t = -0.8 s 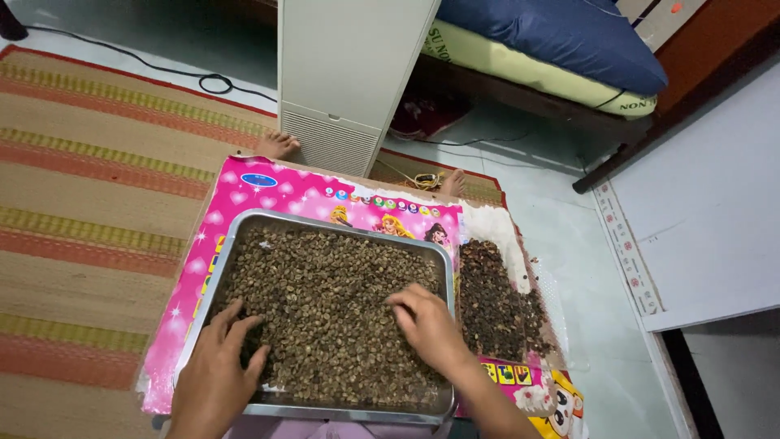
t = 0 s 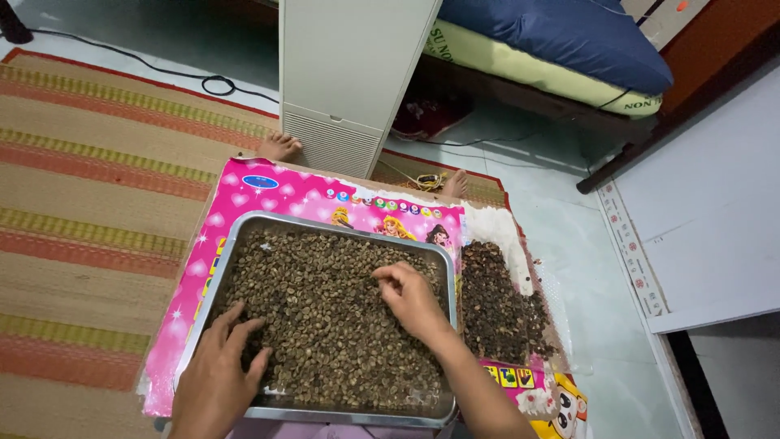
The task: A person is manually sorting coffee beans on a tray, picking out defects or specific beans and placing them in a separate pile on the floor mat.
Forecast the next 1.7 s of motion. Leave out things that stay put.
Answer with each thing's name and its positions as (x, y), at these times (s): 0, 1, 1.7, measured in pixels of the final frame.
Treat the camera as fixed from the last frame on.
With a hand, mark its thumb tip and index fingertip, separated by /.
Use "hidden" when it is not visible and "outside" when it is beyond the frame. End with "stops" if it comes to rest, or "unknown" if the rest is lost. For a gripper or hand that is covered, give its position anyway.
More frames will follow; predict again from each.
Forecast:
right hand: (383, 288)/(373, 278) (363, 306)/(352, 295) (374, 299)/(361, 292)

